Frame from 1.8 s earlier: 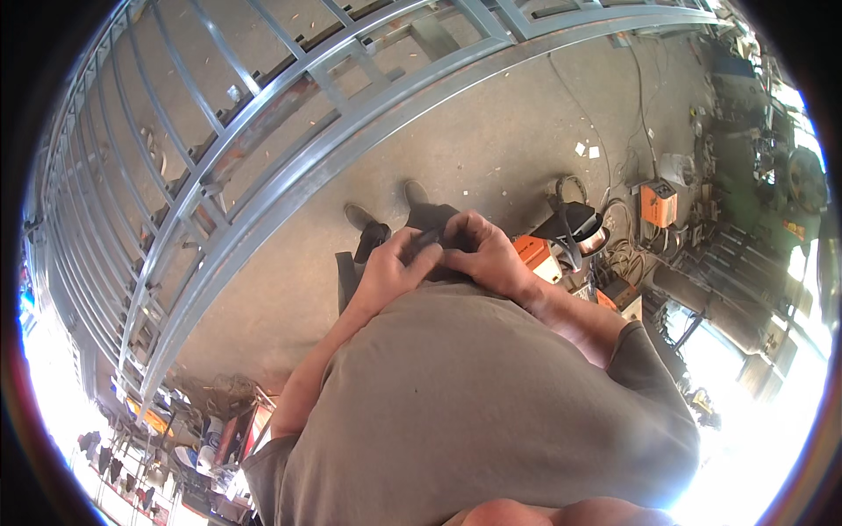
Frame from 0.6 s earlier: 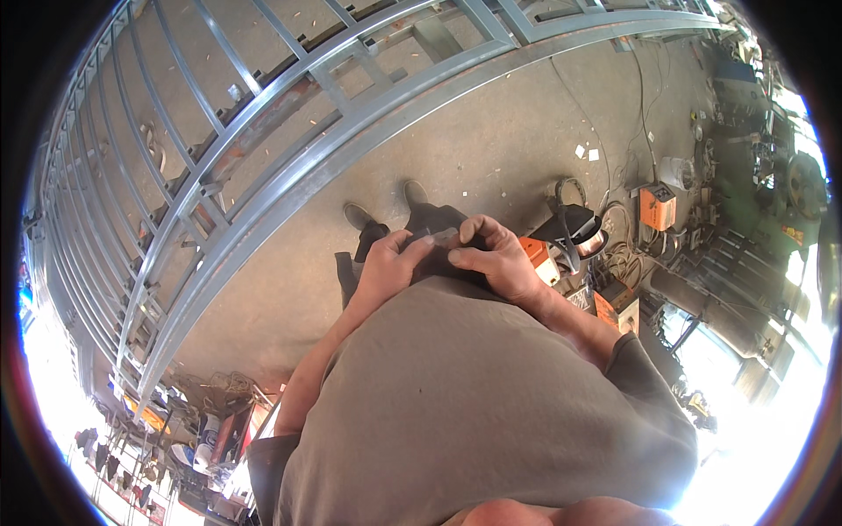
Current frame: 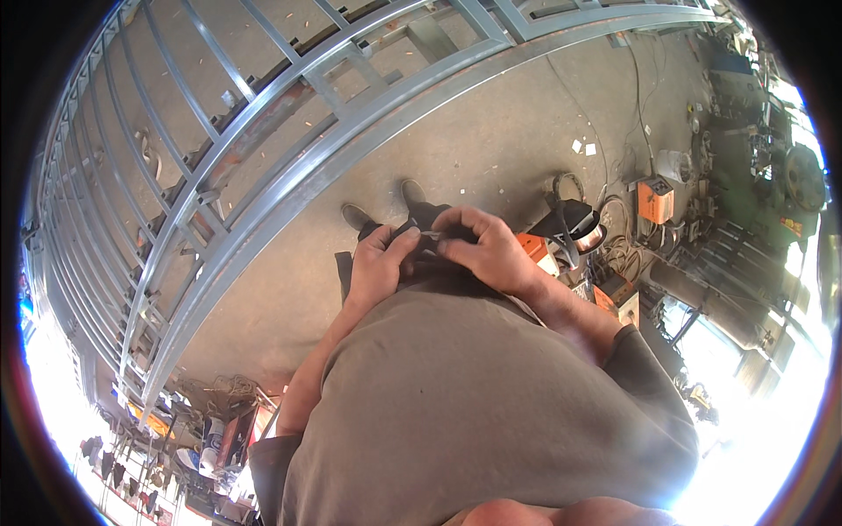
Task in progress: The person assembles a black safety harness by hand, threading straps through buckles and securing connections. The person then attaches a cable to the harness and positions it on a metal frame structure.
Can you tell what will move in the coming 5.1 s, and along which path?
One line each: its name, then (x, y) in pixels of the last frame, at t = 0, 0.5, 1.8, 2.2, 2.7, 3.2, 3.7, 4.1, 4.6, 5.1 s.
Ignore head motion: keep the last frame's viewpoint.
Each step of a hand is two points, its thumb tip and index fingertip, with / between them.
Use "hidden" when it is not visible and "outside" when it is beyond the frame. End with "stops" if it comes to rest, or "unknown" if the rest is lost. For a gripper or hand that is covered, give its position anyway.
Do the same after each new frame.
black harness strap with buckle: (429, 243) (447, 230) (446, 231) (437, 233) (443, 232) (445, 237) (451, 240) (448, 241) (449, 240) (467, 231)
left hand: (412, 228)/(412, 247) (442, 247)/(440, 241) (440, 239)/(443, 241) (441, 240)/(432, 224) (437, 236)/(431, 227) (440, 242)/(436, 235) (443, 242)/(435, 233) (446, 246)/(437, 237) (449, 243)/(434, 239) (471, 239)/(462, 231)
right hand: (446, 246)/(437, 229) (464, 210)/(460, 201) (462, 216)/(448, 220) (453, 220)/(439, 224) (458, 243)/(457, 237) (464, 243)/(461, 238) (471, 242)/(462, 237) (463, 253)/(461, 244) (465, 250)/(468, 232) (482, 241)/(484, 229)

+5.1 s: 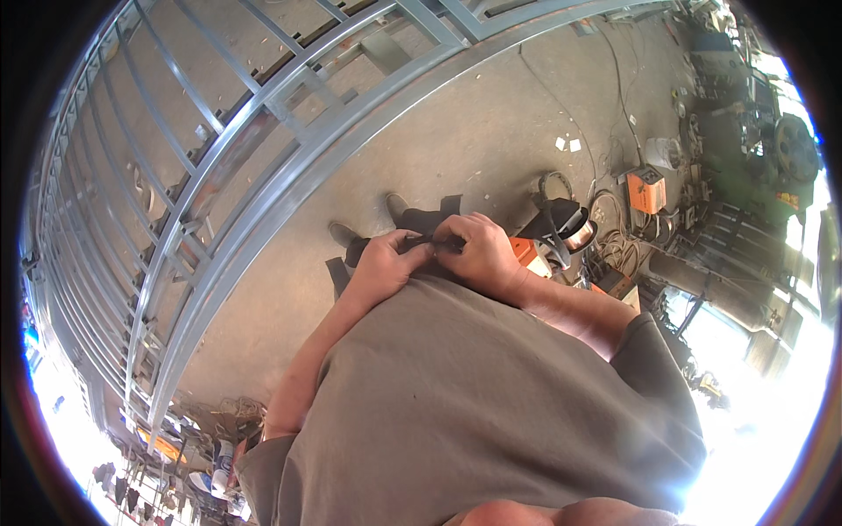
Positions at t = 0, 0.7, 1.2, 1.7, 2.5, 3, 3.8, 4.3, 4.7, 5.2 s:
black harness strap with buckle: (428, 242) (448, 233) (448, 240) (449, 243) (446, 245) (450, 243) (450, 252) (470, 248) (469, 253) (459, 255)
left hand: (431, 249)/(425, 242) (445, 239)/(439, 232) (451, 250)/(442, 240) (453, 253)/(448, 242) (448, 257)/(440, 245) (446, 249)/(440, 239) (449, 270)/(445, 249) (452, 260)/(459, 239) (436, 268)/(460, 250) (458, 275)/(458, 242)
right hand: (442, 251)/(443, 238) (469, 229)/(457, 221) (466, 243)/(456, 237) (466, 235)/(459, 237) (460, 237)/(453, 230) (466, 239)/(456, 226) (458, 239)/(450, 232) (487, 238)/(478, 238) (487, 262)/(476, 257) (477, 261)/(468, 254)

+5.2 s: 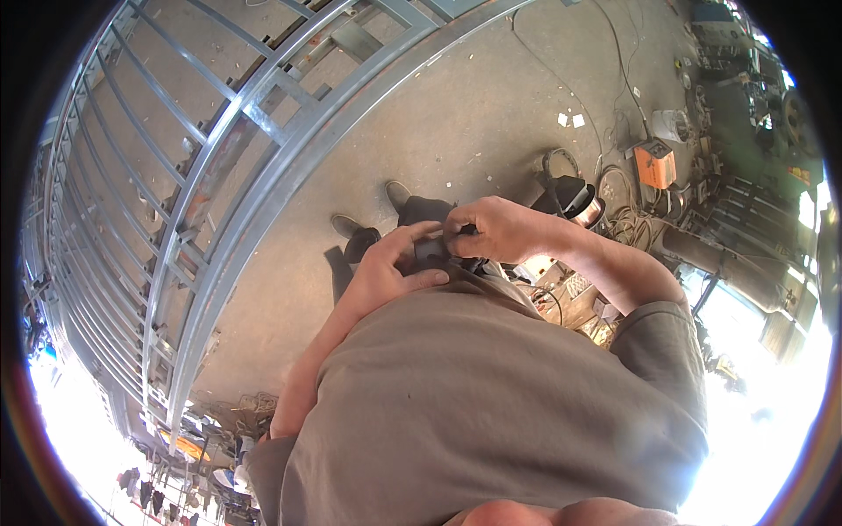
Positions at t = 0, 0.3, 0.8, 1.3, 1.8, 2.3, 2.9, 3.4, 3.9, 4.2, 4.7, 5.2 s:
black harness strap with buckle: (438, 246) (446, 252) (444, 250) (436, 253) (447, 255) (445, 251) (429, 218) (373, 247) (355, 276) (357, 304) (405, 295) (483, 263)
left hand: (438, 267)/(437, 232) (443, 269)/(437, 239) (442, 265)/(437, 239) (439, 269)/(437, 244) (439, 259)/(441, 245) (431, 252)/(434, 244) (422, 223)/(420, 213) (365, 258)/(369, 238) (351, 287)/(358, 267) (351, 313)/(362, 292) (393, 296)/(402, 284) (464, 259)/(468, 253)
right hand: (457, 251)/(450, 244) (460, 241)/(451, 233) (469, 251)/(454, 240) (445, 241)/(444, 233) (438, 235)/(438, 231) (441, 237)/(447, 223) (433, 229)/(446, 219) (377, 260)/(381, 247) (356, 284)/(361, 273) (361, 304)/(367, 305) (412, 299)/(409, 302) (501, 258)/(492, 262)

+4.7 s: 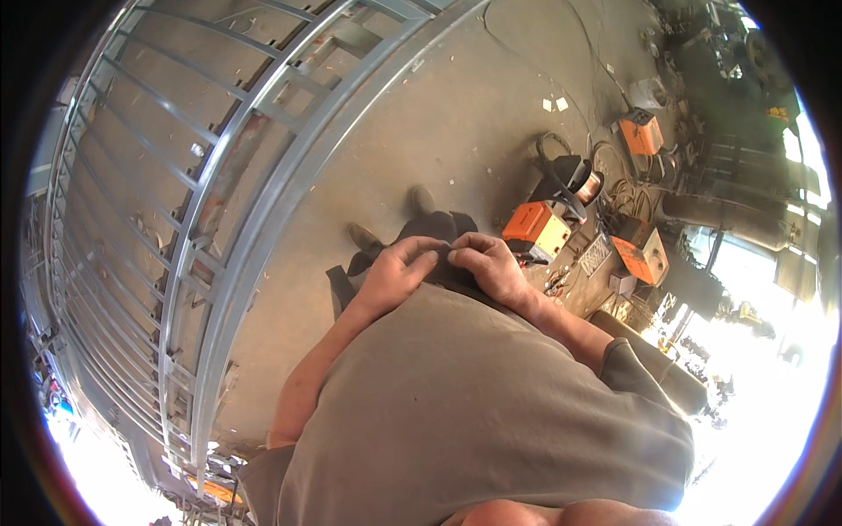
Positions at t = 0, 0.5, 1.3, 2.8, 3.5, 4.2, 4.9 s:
black harness strap with buckle: (445, 254) (514, 212) (559, 206) (546, 191) (572, 222) (577, 236) (577, 240)
left hand: (433, 256)/(438, 246) (496, 210)/(497, 207) (559, 226)/(549, 221) (554, 176)/(545, 183) (573, 216)/(560, 218) (575, 237)/(570, 242) (559, 232)/(568, 238)
right hand: (453, 255)/(450, 261) (530, 204)/(522, 211) (572, 192)/(567, 197) (544, 198)/(540, 204) (577, 223)/(569, 220) (584, 246)/(574, 241) (594, 250)/(581, 246)

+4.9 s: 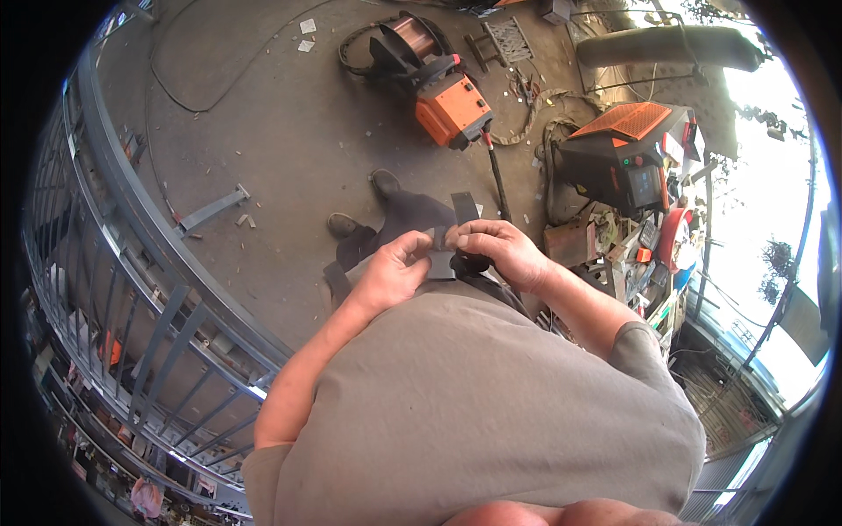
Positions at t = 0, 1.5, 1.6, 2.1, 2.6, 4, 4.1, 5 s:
black harness strap with buckle: (443, 245) (434, 250) (434, 251) (432, 248) (428, 246) (439, 240) (443, 237) (463, 222)
left hand: (427, 260)/(437, 250) (422, 267)/(429, 261) (423, 266)/(430, 260) (430, 259)/(425, 256) (424, 256)/(420, 253) (433, 244)/(433, 241) (439, 241)/(436, 238) (450, 224)/(454, 219)
right hand: (462, 241)/(451, 248) (443, 254)/(441, 247) (444, 252)/(442, 245) (442, 252)/(441, 242) (437, 253)/(438, 246) (450, 235)/(455, 225) (453, 231)/(458, 222) (482, 224)/(468, 215)

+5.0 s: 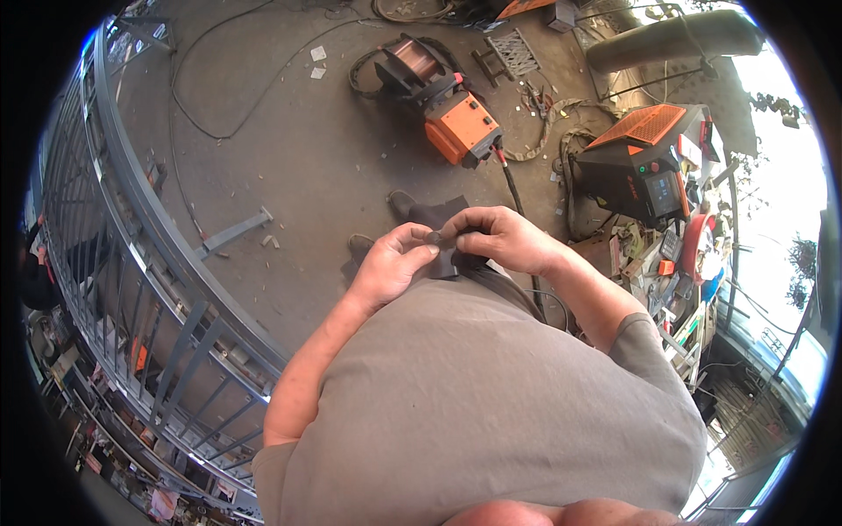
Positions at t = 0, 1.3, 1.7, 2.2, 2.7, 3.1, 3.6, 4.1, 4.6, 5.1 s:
right hand: (459, 246)/(448, 237) (446, 239)/(438, 239) (454, 246)/(438, 244) (457, 264)/(441, 241) (450, 260)/(443, 239) (446, 256)/(441, 240) (453, 262)/(443, 253) (450, 255)/(449, 237) (456, 255)/(458, 239) (457, 265)/(461, 254)

